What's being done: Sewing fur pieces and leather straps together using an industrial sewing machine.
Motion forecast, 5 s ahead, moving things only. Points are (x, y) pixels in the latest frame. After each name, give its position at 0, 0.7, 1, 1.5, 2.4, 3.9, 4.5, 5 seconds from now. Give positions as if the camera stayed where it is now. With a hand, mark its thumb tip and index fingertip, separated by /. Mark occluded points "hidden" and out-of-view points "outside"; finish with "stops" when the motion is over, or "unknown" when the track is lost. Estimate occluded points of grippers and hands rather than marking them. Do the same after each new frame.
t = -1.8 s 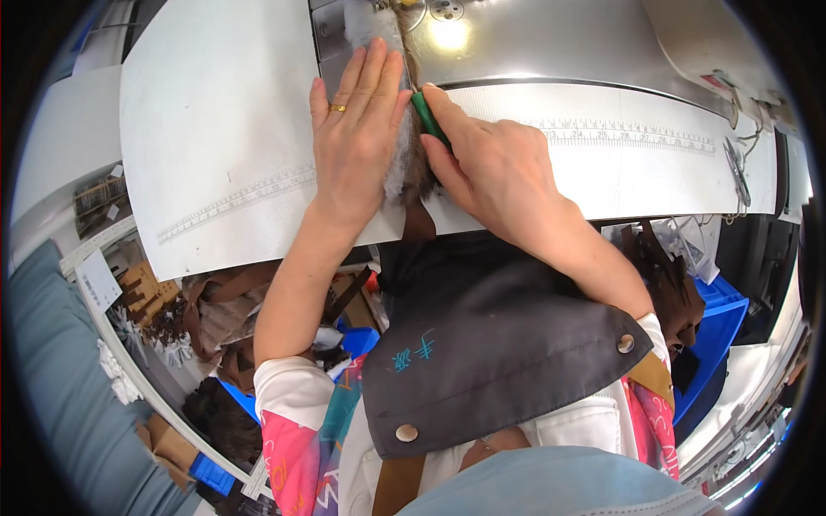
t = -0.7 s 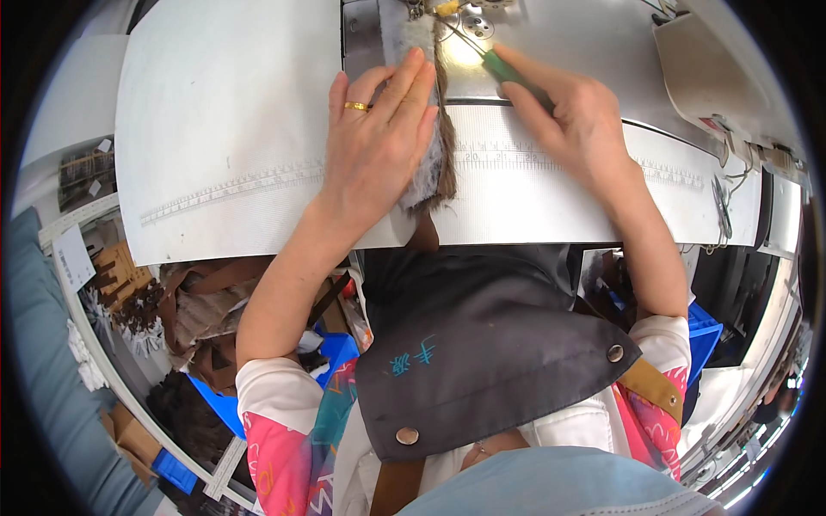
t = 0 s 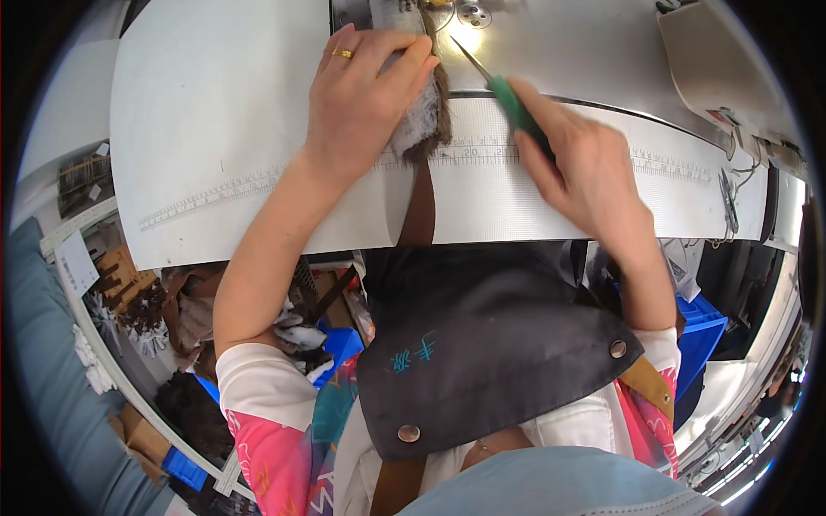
green-handled awl: (503, 97) (485, 206) (494, 149) (489, 88) (490, 72) (563, 33) outside (603, 9)
white-backed fur strip with brown strap: (405, 28) (406, 36) (409, 25) (405, 7) (392, 31) hidden (253, 436) (288, 448)
left hand: (426, 69)/(425, 43) (420, 127)/(430, 102) (421, 133)/(429, 105) (416, 92)/(425, 67) (403, 37)/(404, 25) outside (225, 425)/(224, 422) (226, 315)/(216, 300)
right hand: (526, 133)/(521, 85) (504, 234)/(490, 175) (521, 181)/(499, 127) (516, 119)/(487, 70) (520, 98)/(491, 54) (586, 61)/(580, 23) (611, 12)/outside (626, 27)/(627, 4)

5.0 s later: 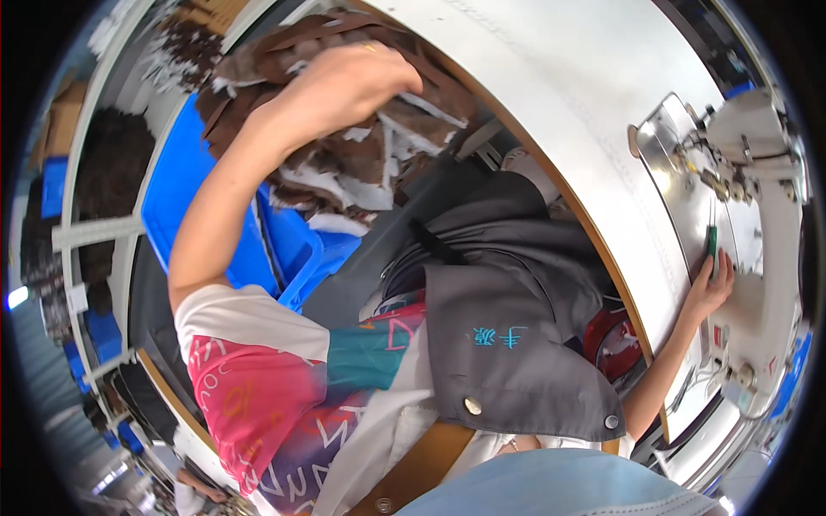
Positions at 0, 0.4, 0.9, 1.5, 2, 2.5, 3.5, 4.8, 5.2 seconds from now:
white-backed fur strip with brown strap: hidden (280, 4) (447, 90) (421, 115) (642, 339) (653, 332) (631, 265) (620, 263) (613, 267)
left hand: (387, 91)/(402, 74) outside (465, 145)/(498, 87) (247, 7)/(259, 5) (238, 39)/(241, 46) (656, 312)/(680, 292) (641, 205)/(634, 224) (607, 253)/(626, 243) (603, 239)/(609, 228)
right hand: (712, 257)/(722, 249) (692, 271)/(701, 258) (480, 128)/(483, 95) (504, 147)/(510, 133) (706, 276)/(691, 272) (617, 294)/(615, 264) (593, 270)/(611, 249) (613, 257)/(627, 267) (609, 265)/(622, 275)

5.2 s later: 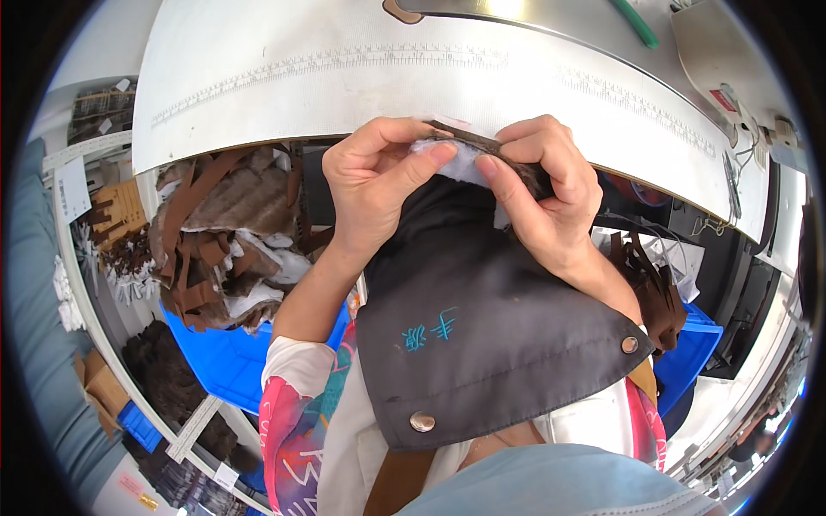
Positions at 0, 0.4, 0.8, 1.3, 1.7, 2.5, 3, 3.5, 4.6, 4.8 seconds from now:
white-backed fur strip with brown strap: (484, 165) (489, 170) (425, 156) (419, 93) (427, 78) (443, 71) (439, 72) (448, 69) (429, 184) (431, 173)
left hand: (441, 151)/(434, 133) (452, 151)/(425, 127) (403, 52)/(414, 29) outside outside outside outside outside (457, 191)/(451, 170) (468, 202)/(459, 180)
right hand: (481, 164)/(502, 163) (491, 172)/(514, 161) (450, 123)/(430, 101) (481, 26)/(475, 12) (485, 22)/(477, 10) outside outside outside (454, 184)/(467, 164) (482, 24)/(468, 43)

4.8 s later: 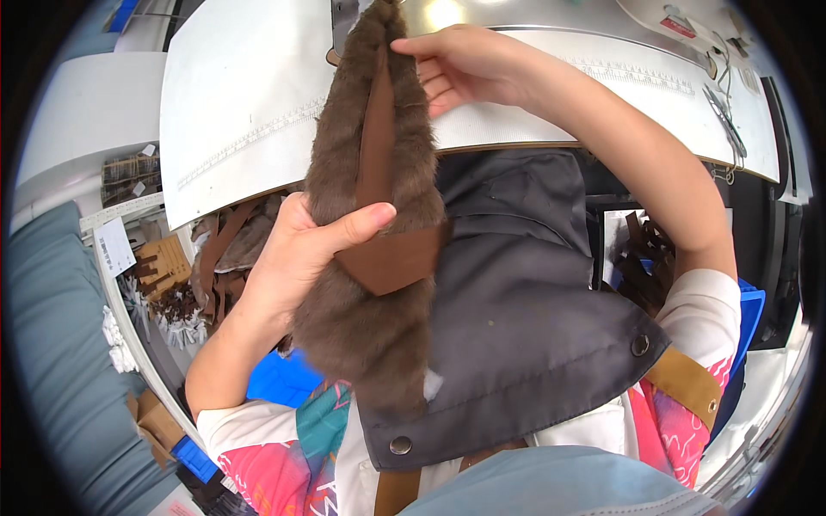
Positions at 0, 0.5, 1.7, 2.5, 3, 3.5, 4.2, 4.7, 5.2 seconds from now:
green-handled awl: outside outside outside (417, 47) (466, 58) (417, 51) (415, 51) (423, 78) (426, 67)
white-backed fur strip with brown strap: (374, 193) (390, 194) (402, 135) (405, 127) (408, 122) (408, 123) (409, 125) (409, 118) (402, 93)
left hand: (386, 210)/(392, 194) (408, 225)/(412, 234) (412, 71)/(394, 30) unknown
right hand: (395, 50)/(395, 70) (384, 189)/(384, 190) (529, 65)/(517, 46) (420, 74)/(425, 34) (470, 91)/(467, 48) (432, 77)/(430, 37) (431, 74)/(428, 35) (453, 107)/(424, 58) (449, 98)/(435, 54)

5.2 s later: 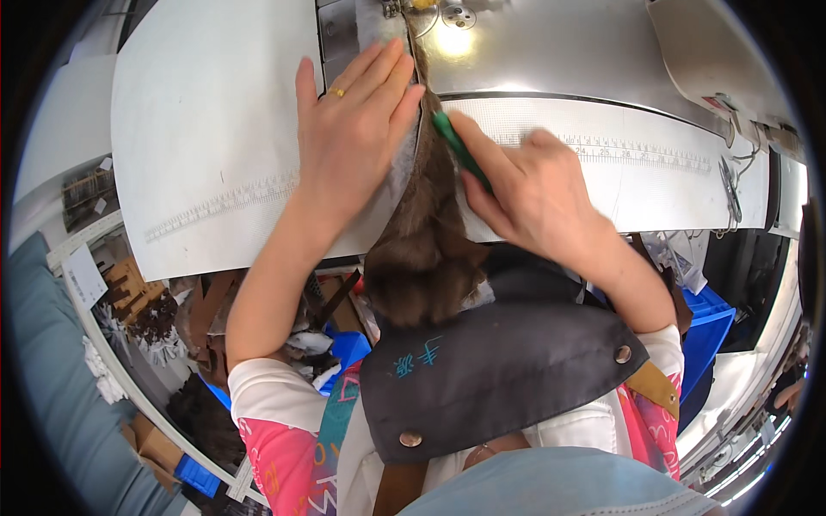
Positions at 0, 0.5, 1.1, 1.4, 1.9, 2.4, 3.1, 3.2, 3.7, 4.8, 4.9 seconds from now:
green-handled awl: (450, 137) (443, 124) (447, 147) (440, 106) (436, 179) (466, 103) (439, 131) (435, 121) (481, 166) (487, 220) (509, 247)
white-backed fur strip with brown strap: (416, 161) (411, 160) (415, 156) (406, 136) (404, 139) (406, 140) (398, 120) (391, 116) (387, 116) (413, 137) (405, 139)
left hand: (408, 95)/(408, 61) (413, 118)/(406, 87) (415, 115)/(415, 82) (405, 76)/(407, 49) (403, 120)/(409, 94) (407, 129)/(417, 101) (402, 88)/(406, 62) (399, 80)/(404, 56) (371, 92)/(396, 59) (420, 137)/(420, 100) (413, 137)/(414, 105)
right hand: (474, 175)/(463, 121) (458, 160)/(456, 105) (474, 183)/(456, 125) (470, 143)/(445, 83) (452, 208)/(446, 150) (478, 138)/(480, 87) (468, 160)/(446, 111) (466, 148)/(445, 101) (507, 189)/(483, 145) (529, 231)/(486, 197) (536, 246)/(506, 201)

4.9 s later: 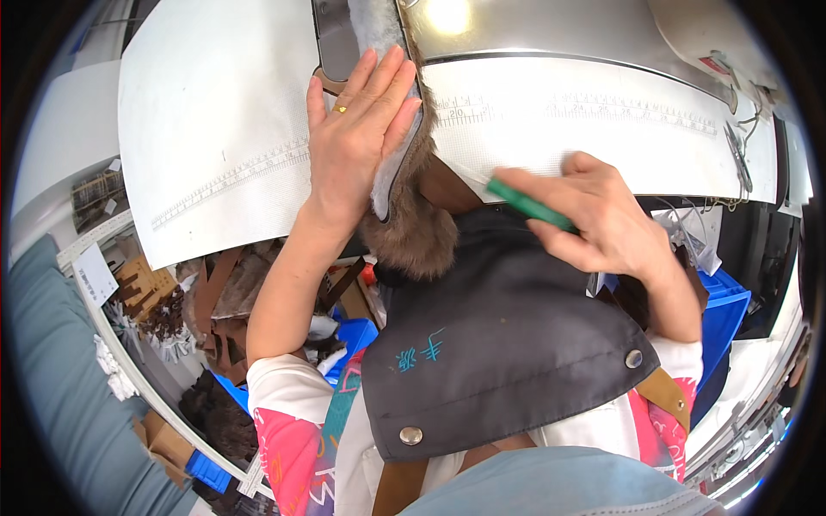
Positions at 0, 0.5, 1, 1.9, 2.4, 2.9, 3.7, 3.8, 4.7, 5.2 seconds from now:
green-handled awl: (514, 199) (434, 112) (491, 83) (471, 39) (479, 44) (433, 116) (491, 136) (478, 145) (446, 99) (492, 82)
white-backed fur strip with brown strap: (407, 103) (407, 102) (413, 93) (407, 78) (397, 35) (393, 42) (392, 53) (395, 52) (392, 49) (394, 42)
left hand: (415, 102)/(415, 70) (411, 97)/(412, 62) (412, 105)/(417, 69) (419, 103)/(413, 68) (404, 48)/(402, 24) (379, 97)/(402, 62) (363, 97)/(401, 75) (371, 94)/(400, 76) (412, 108)/(414, 76) (412, 113)/(413, 85)
right hand: (544, 207)/(509, 157) (461, 146)/(450, 89) (514, 117)/(481, 62) (500, 60)/(472, 22) (502, 77)/(484, 36) (454, 152)/(442, 97) (528, 144)/(498, 114) (512, 157)/(487, 135) (466, 122)/(455, 74) (509, 103)/(480, 57)

